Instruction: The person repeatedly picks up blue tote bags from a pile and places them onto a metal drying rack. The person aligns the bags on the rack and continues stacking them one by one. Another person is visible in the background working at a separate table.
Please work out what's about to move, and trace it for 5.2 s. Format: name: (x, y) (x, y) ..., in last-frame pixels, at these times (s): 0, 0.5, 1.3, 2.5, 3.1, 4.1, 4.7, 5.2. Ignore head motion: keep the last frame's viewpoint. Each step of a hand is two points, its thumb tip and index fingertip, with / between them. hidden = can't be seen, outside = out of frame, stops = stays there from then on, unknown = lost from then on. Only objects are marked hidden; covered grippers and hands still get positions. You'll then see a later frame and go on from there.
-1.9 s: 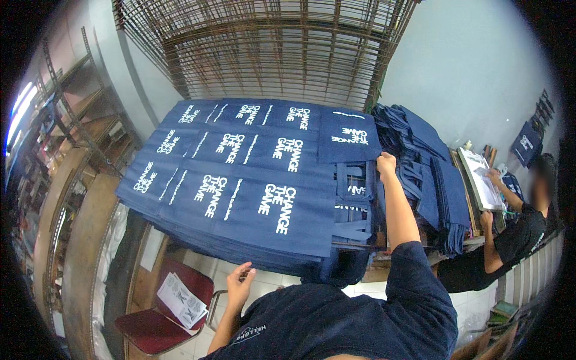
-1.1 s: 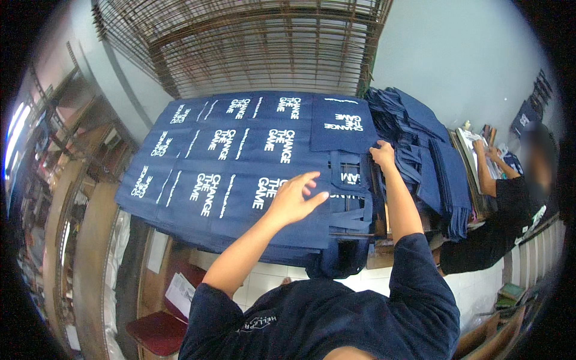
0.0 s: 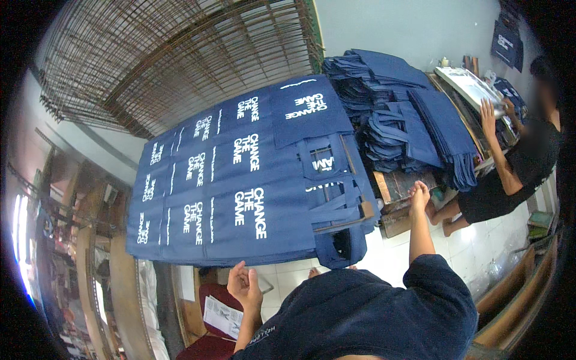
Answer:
blue printed tote bag: hidden (481, 105) (442, 120) (328, 175) (329, 173) (320, 177) stops
metal wire rack shelf: hidden hidden hidden hidden hidden (133, 72) (160, 49) (157, 46)
left hand: (251, 269)/(243, 263) (272, 280)/(262, 271) (375, 219)/(367, 194) (301, 209)/(283, 187) (299, 209)/(290, 192) (222, 275)/(208, 270) (262, 318)/(257, 320) (260, 312)/(255, 314)
right hand: (416, 182)/(417, 181) (460, 171)/(449, 170) (438, 127)/(435, 124) (391, 250)/(392, 251) (391, 205)/(392, 199) (275, 6)/outside outside outside

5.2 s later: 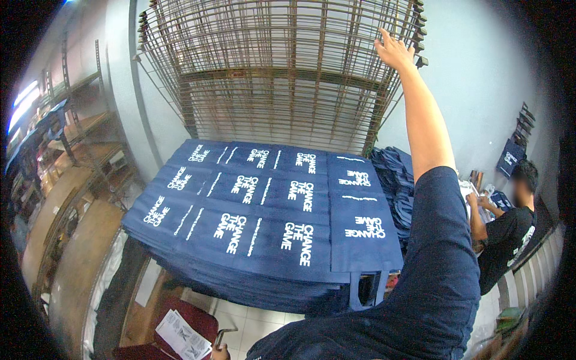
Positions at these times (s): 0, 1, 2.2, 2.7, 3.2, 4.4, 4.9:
metal wire rack shelf: (280, 68) (264, 201) (256, 201) stops
blue printed tote bag: hidden hidden (457, 203) (456, 187) (434, 190) (173, 122) (196, 153)
left hand: (229, 346)/(221, 346) (236, 350)/(228, 350) (248, 304)/(244, 300) (404, 192)/(385, 161) (421, 117)/(415, 118) (136, 121)/(140, 120) (166, 326)/(163, 327)
right hand: (378, 40)/(382, 28) (351, 270)/(356, 267) (448, 195)/(448, 195) (479, 160)/(473, 143) (493, 176)/(504, 162) (221, 131)/(230, 109) (223, 157)/(232, 152)

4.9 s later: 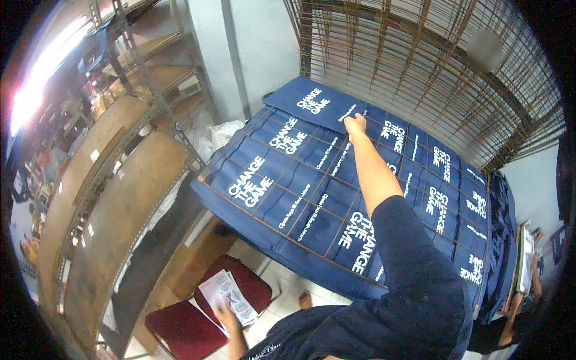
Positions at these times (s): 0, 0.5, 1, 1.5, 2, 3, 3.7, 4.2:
blue printed tote bag: hidden hidden hidden hidden (534, 276) (503, 252) (544, 229) (504, 209)
left hand: (223, 301)/(217, 299) (244, 322)/(241, 320) (255, 324)/(251, 322) (262, 289)/(259, 289) (298, 300)/(292, 294) (319, 317)/(313, 309) (426, 344)/(438, 326) (409, 264)/(434, 263)
right hand: (347, 118)/(358, 113) (348, 115)/(355, 112) (355, 107)/(371, 98) (494, 148)/(501, 133) (512, 303)/(511, 300) (499, 278)/(496, 276) unknown

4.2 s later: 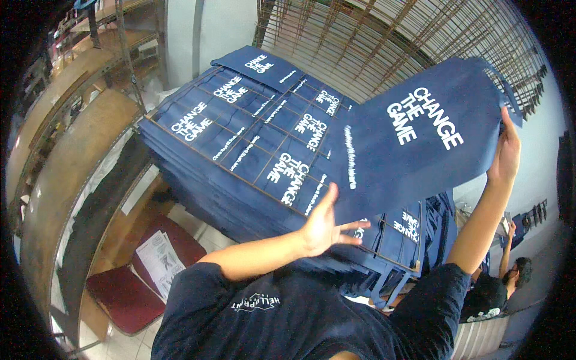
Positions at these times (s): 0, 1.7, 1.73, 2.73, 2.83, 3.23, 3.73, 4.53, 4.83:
blue printed tote bag: (419, 126) (323, 97) stops
blue printed tote bag: hidden hidden hidden hidden hidden hidden (480, 243) (443, 234) (455, 237)
left hand: (331, 184)/(359, 193) (148, 207)/(139, 202) (149, 216)/(140, 211) (176, 261)/(166, 258) (175, 263)/(166, 259) (181, 262)/(175, 258) (217, 245)/(214, 238) (212, 278)/(208, 273) (267, 269)/(264, 262)
right hand: (504, 111)/(491, 100) (358, 123)/(362, 123) (358, 122)/(361, 123) (366, 129)/(385, 135) (372, 128)/(388, 133) (409, 148)/(417, 144) (443, 238)/(448, 234) (439, 258)/(428, 254) (455, 234)/(455, 233)

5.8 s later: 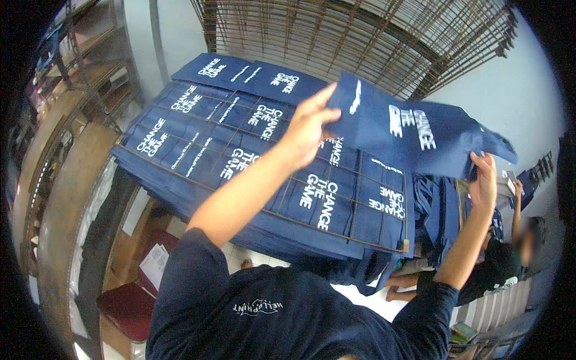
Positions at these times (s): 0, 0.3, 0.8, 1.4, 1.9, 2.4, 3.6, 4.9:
blue printed tote bag: (409, 129) (354, 91) (340, 104) stops
left hand: (335, 113)/(333, 87) (249, 75)/(229, 59) (155, 275)/(149, 273) (192, 298)/(184, 295) (199, 293)/(193, 291) (201, 283)/(198, 281) (224, 256)/(219, 249) (208, 245)/(200, 237)
right hand: (469, 149)/(475, 150) (398, 124)/(400, 122) (374, 124)/(377, 123) (371, 127)/(374, 125) (373, 130)/(379, 132) (398, 130)/(410, 135) (357, 294)/(362, 295) (464, 191)/(467, 181)

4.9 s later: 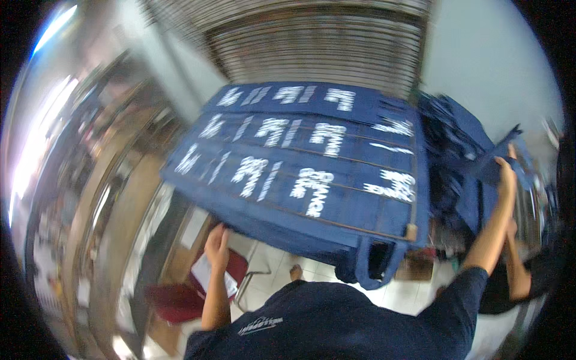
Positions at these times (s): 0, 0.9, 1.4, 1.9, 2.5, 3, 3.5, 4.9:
blue printed tote bag: (491, 162) (387, 130) (334, 74) (240, 62) (226, 126) (226, 125) (227, 124) (218, 119)
left hand: (229, 232)/(225, 226) (317, 26)/(326, 27) (237, 6)/(247, 9) (173, 54)/(179, 52) (190, 134)/(185, 132) (190, 135)/(185, 131) (191, 134)/(185, 131) (259, 271)/(258, 265)
right hand: (499, 163)/(503, 151) (451, 36)/(447, 10) (332, 158)/(306, 158) (240, 107)/(261, 92) (233, 139)/(244, 126) (235, 138)/(240, 133) (234, 135)/(241, 131) (498, 213)/(500, 202)

